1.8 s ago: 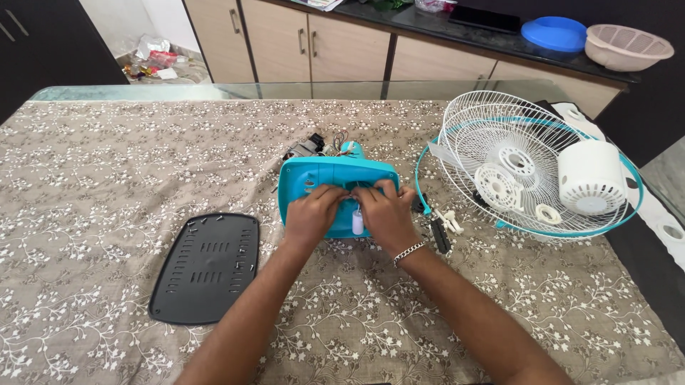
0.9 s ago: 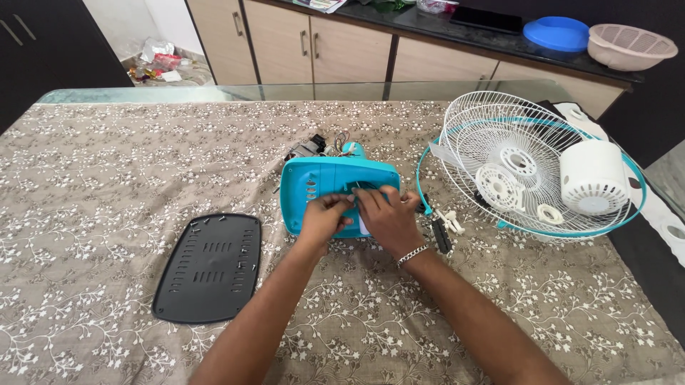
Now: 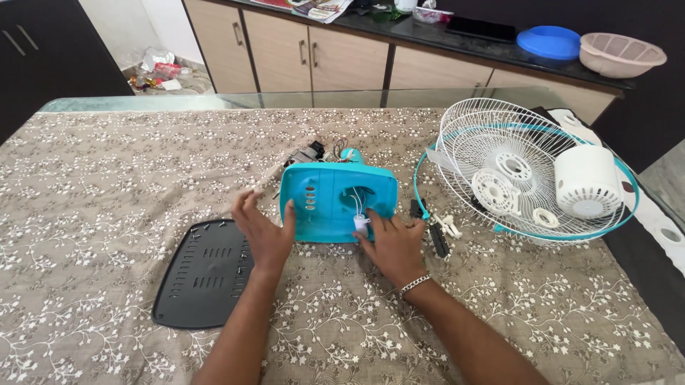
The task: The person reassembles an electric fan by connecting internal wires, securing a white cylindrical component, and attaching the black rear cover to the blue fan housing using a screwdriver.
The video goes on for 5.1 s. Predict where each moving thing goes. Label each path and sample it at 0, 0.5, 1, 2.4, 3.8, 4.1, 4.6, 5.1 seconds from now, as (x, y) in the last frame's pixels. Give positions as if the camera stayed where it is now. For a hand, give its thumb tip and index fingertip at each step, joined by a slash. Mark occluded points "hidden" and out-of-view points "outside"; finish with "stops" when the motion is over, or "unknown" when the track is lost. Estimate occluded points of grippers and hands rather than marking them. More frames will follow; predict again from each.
white cylindrical capacitor: (361, 226) (358, 228) (358, 228) (358, 228) (358, 228) (360, 224) (355, 221) (337, 214)
small metal screw: (254, 273) (254, 273) hidden (243, 277) hidden hidden (381, 222) (352, 204)
left hand: (292, 203)/(262, 191) (356, 230)/(345, 215) (241, 240)/(239, 237) (241, 279)/(240, 270) (362, 231)/(351, 209) (364, 237)/(348, 212) (359, 228)/(350, 212) (343, 221)/(343, 203)
right hand: (356, 237)/(369, 212) (407, 217)/(413, 215) (379, 231)/(388, 230) (359, 258)/(368, 254) (375, 229)/(370, 227) (392, 220)/(390, 216) (383, 226)/(382, 220) (360, 218)/(355, 204)

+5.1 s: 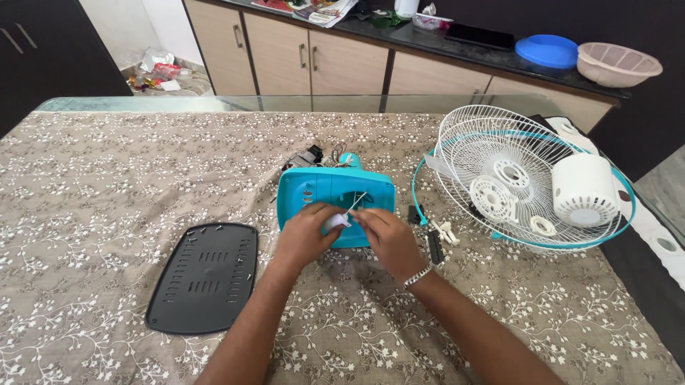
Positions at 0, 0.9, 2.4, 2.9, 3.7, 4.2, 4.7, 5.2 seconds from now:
white cylindrical capacitor: (336, 221) (336, 215) (331, 207) stops
left hand: (342, 228)/(342, 210) (343, 220)/(343, 205) (336, 209)/(330, 196) (336, 206)/(333, 194) stops
right hand: (359, 225)/(354, 212) (354, 209)/(348, 198) (350, 204)/(345, 202) (346, 206)/(343, 203) (346, 203)/(346, 201) (344, 199)/(346, 198) stops

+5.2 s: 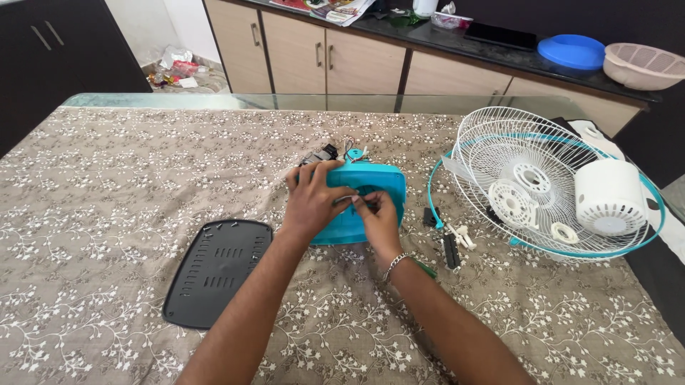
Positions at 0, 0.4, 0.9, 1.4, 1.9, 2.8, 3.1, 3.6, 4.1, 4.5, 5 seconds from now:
green screwdriver: (423, 267) (413, 262) (401, 256) (377, 199) (379, 209) (370, 227) (368, 227) (366, 217) (359, 222) (355, 213) hidden
right hand: (355, 197)/(363, 199) (379, 238)/(395, 233) (407, 264)/(414, 258) (375, 202)/(379, 196) (366, 214)/(377, 201) (356, 226)/(359, 216) (355, 226)/(357, 215) (361, 223)/(351, 215) (348, 236)/(340, 220) (355, 233)/(347, 216) (354, 239)/(344, 223)

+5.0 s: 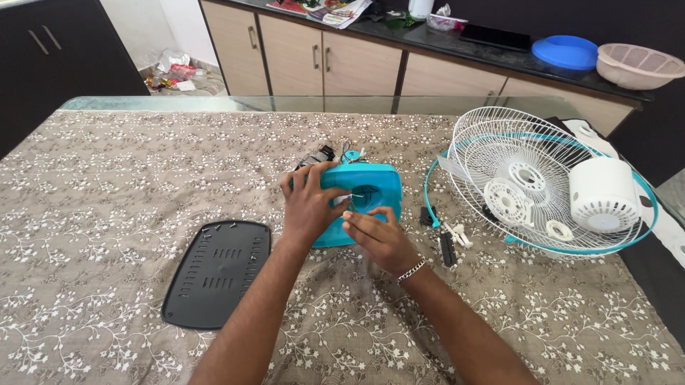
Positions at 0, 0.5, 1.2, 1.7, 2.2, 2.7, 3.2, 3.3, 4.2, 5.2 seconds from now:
green screwdriver: hidden hidden (361, 223) (365, 228) (368, 234) (370, 239) (389, 269) stops
black switch block with white buttons: (448, 249) (448, 249) (448, 249) (448, 249) (448, 249) hidden hidden hidden (407, 220) (321, 209)
left hand: (347, 204)/(344, 197) (345, 204)/(344, 196) (346, 206)/(345, 196) (346, 205)/(344, 195) (347, 205)/(344, 195) (331, 196)/(329, 179) (252, 207)/(251, 202) (265, 211)/(262, 201) (297, 196)/(297, 188) (320, 218)/(313, 202)
right hand: (353, 240)/(343, 225) (353, 239)/(340, 227) (358, 233)/(346, 225) (350, 238)/(337, 231) (355, 226)/(349, 222) (358, 253)/(353, 237) (372, 258)/(389, 247) (387, 241)/(406, 233) (411, 225)/(413, 202) (323, 224)/(334, 199)

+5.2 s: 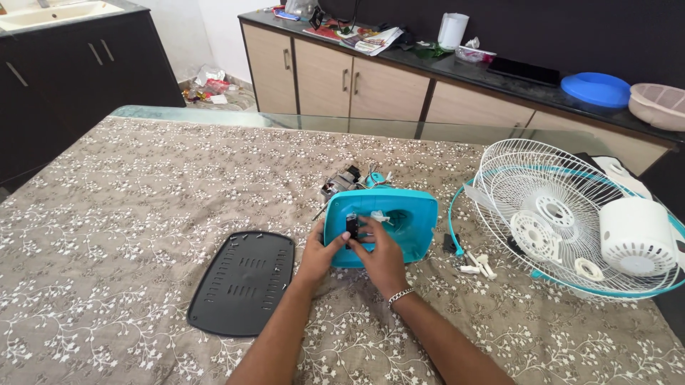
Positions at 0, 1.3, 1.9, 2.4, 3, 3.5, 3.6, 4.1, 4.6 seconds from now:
small metal screw: hidden hidden hidden (293, 251) (351, 245) hidden hidden hidden (366, 232)
left hand: (347, 235)/(341, 219) (300, 237)/(296, 229) (280, 275)/(273, 266) (293, 254)/(285, 251) (348, 254)/(354, 238) (352, 245)/(337, 214) (353, 230)/(337, 206) (357, 228)/(350, 210) (355, 227)/(348, 209)
right hand: (350, 241)/(362, 218) (353, 252)/(359, 247) (342, 269)/(348, 265) (336, 267)/(339, 261) (354, 250)/(348, 244) (364, 244)/(357, 236) (370, 239)/(364, 236) (368, 246)/(364, 244) (372, 235)/(367, 228)

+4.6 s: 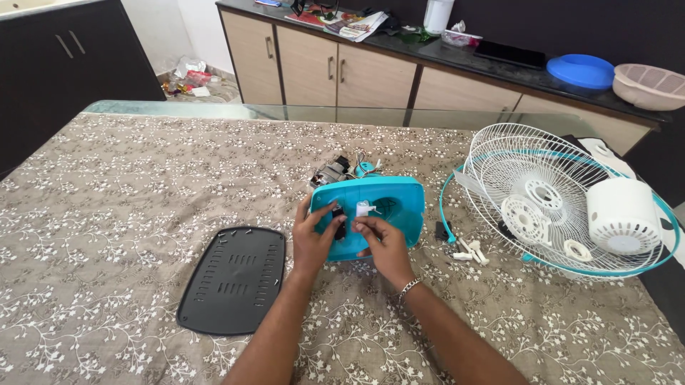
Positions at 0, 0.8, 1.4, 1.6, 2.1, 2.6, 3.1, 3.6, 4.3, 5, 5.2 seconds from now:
left hand: (343, 219)/(335, 202) (342, 221)/(331, 201) (331, 227)/(325, 219) (335, 225)/(330, 218) (336, 224)/(331, 215) (338, 225)/(335, 203) stops
right hand: (361, 227)/(355, 219) (349, 215)/(346, 212) (346, 222)/(347, 217) (346, 222)/(344, 218) (348, 221)/(346, 216) (351, 224)/(353, 214) (356, 217)/(348, 211) (355, 216)/(348, 210) (355, 222)/(351, 219) (348, 213)/(345, 208) (346, 211)/(346, 209)

